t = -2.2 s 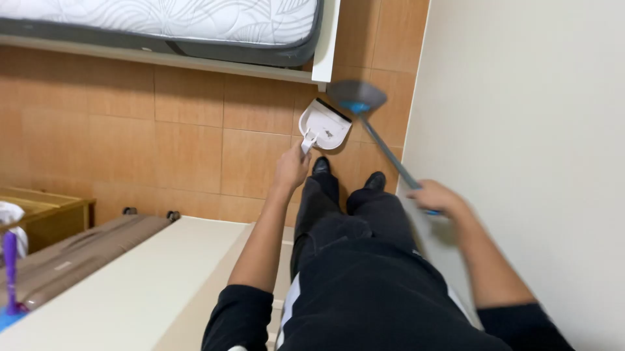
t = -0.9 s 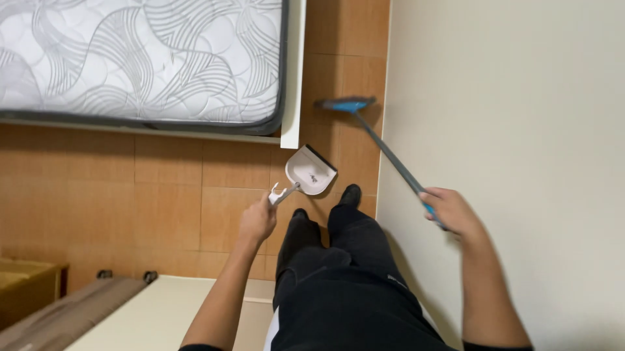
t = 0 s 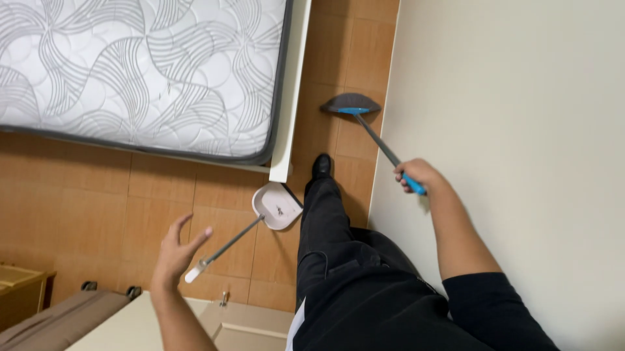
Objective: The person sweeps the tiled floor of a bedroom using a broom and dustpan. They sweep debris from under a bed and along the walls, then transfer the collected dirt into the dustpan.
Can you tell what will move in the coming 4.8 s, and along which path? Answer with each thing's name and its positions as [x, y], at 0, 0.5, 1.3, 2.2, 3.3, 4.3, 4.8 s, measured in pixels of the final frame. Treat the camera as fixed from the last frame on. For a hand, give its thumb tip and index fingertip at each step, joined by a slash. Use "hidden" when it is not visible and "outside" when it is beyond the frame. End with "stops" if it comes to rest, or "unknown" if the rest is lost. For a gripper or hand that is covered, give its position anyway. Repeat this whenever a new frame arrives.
grey and blue broom: [377, 139] [378, 15] outside outside outside outside outside
left hand: [217, 237]/[197, 217] [350, 42]/[350, 29] outside outside outside outside outside
right hand: [395, 169]/[398, 175] [413, 27]/[397, 32] outside outside outside outside outside

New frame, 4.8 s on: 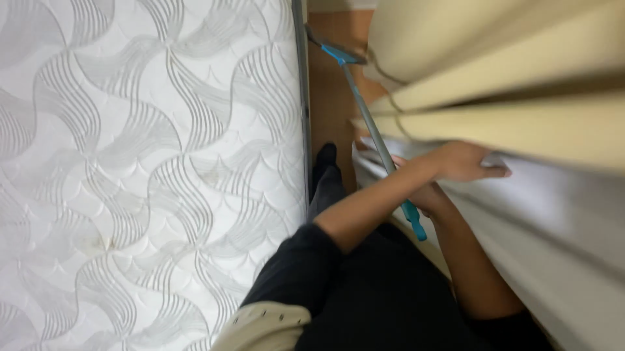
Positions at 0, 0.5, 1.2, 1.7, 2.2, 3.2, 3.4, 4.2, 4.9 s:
grey and blue broom: [373, 131] [370, 62] [377, 56] [361, 41] [369, 51] [393, 158] [391, 136] [360, 183] [363, 197]
left hand: [507, 174]/[513, 145] [389, 80]/[392, 65] [373, 86]/[376, 67] [358, 106]/[366, 87] [358, 113]/[365, 95] [380, 174]/[391, 154] [378, 222]/[386, 203] [344, 283]/[352, 265] [332, 308]/[340, 293]
right hand: [396, 172]/[392, 165] [397, 107]/[395, 91] [394, 98]/[391, 99] [380, 82]/[383, 73] [381, 101]/[389, 88] [426, 197]/[424, 185] [413, 175]/[414, 159] [380, 216]/[380, 201] [373, 230]/[378, 214]

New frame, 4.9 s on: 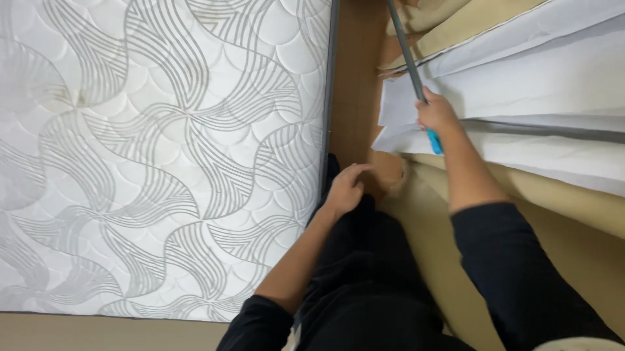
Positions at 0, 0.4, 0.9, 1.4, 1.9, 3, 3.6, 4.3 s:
grey and blue broom: [408, 59] [403, 180] [389, 171] [399, 218] [389, 220] [400, 313] [388, 312] [383, 294]
left hand: [357, 184]/[370, 167] [369, 198]/[383, 183] [376, 248]/[389, 234] [386, 279]/[400, 265] [355, 256]/[369, 244] [384, 349]/[401, 345] [361, 328]/[380, 320] [360, 333]/[377, 327]
right hand: [415, 102]/[421, 87] [431, 234]/[429, 217] [404, 215]/[405, 200] [419, 266]/[420, 244] [405, 278]/[407, 262] outside outside/[412, 350] [395, 341]/[399, 323]

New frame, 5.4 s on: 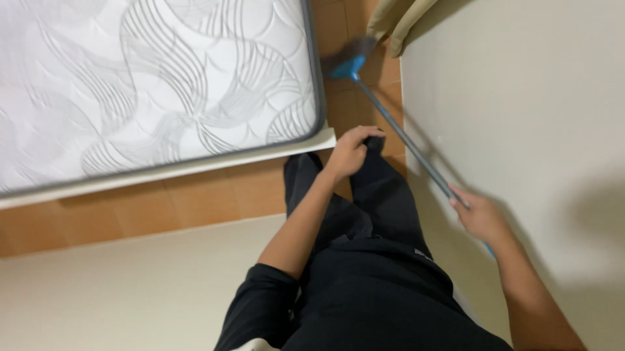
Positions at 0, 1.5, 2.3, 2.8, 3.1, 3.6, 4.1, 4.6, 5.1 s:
grey and blue broom: [402, 137] [396, 176] [382, 147] [363, 91] [379, 204] [383, 140] [416, 242] [372, 168] [386, 242]
left hand: [358, 150]/[379, 134] [323, 178]/[346, 174] [304, 158]/[328, 155] [305, 157]/[329, 153] [324, 172]/[348, 176] [313, 198]/[336, 201] [312, 219]/[336, 223] [291, 224]/[308, 224] [292, 217]/[313, 225]
right hand: [450, 201]/[449, 184] [408, 251]/[414, 237] [377, 225]/[385, 213] [366, 163]/[370, 151] [369, 272]/[375, 263] [384, 214]/[389, 204] [433, 287]/[436, 278] [372, 229]/[378, 220] [376, 303]/[385, 293]

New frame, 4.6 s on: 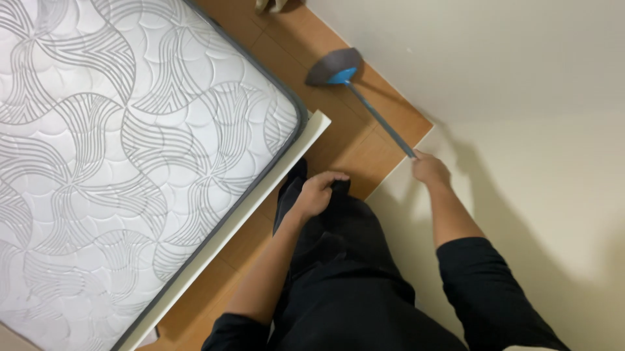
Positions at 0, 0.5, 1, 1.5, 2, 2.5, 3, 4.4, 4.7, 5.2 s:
grey and blue broom: [371, 110] [429, 151] [375, 137] [356, 92] [417, 180] [367, 204] [391, 176] [348, 213] [336, 132] [357, 232]
left hand: [331, 189]/[345, 178] [329, 184]/[351, 178] [315, 177]/[328, 171] [319, 185]/[336, 175] [311, 193]/[333, 187] [298, 213]/[318, 212] [302, 209]/[324, 210] [298, 254]/[321, 253] [292, 228]/[314, 225] [313, 196]/[336, 199]
right hand: [413, 157]/[413, 149] [465, 207]/[468, 195] [430, 183]/[426, 171] [406, 150]/[410, 145] [442, 233]/[449, 231] [364, 258]/[362, 259] [374, 220]/[370, 222] [341, 268]/[347, 254] [349, 198]/[356, 187] [346, 309]/[353, 303]

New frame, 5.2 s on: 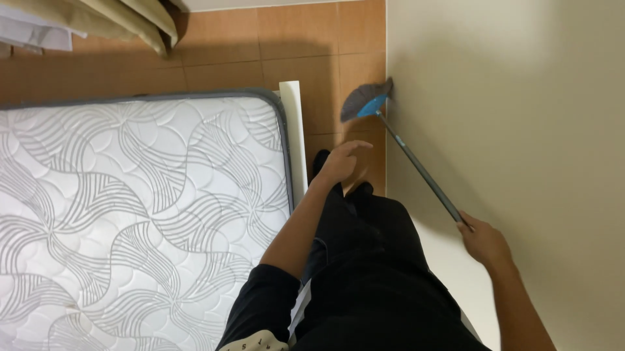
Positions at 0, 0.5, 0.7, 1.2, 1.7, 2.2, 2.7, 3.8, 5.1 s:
grey and blue broom: [410, 156] [388, 87] [398, 150] [408, 243] [359, 173] [397, 216] [405, 230] [411, 267] [394, 252]
left hand: [349, 163]/[369, 148] [350, 179]/[370, 167] [370, 203]/[391, 193] [414, 276]/[435, 272] [375, 263]/[394, 252] [377, 260]/[398, 250] [399, 285]/[420, 278] [382, 303]/[402, 295] [380, 331]/[399, 325]
right hand: [459, 223]/[460, 214] [418, 144]/[420, 136] [426, 215]/[427, 205] [443, 319]/[440, 305] [391, 223]/[390, 212] [441, 285]/[440, 268] [431, 286]/[432, 270] [449, 332]/[449, 316] [426, 305]/[427, 292]

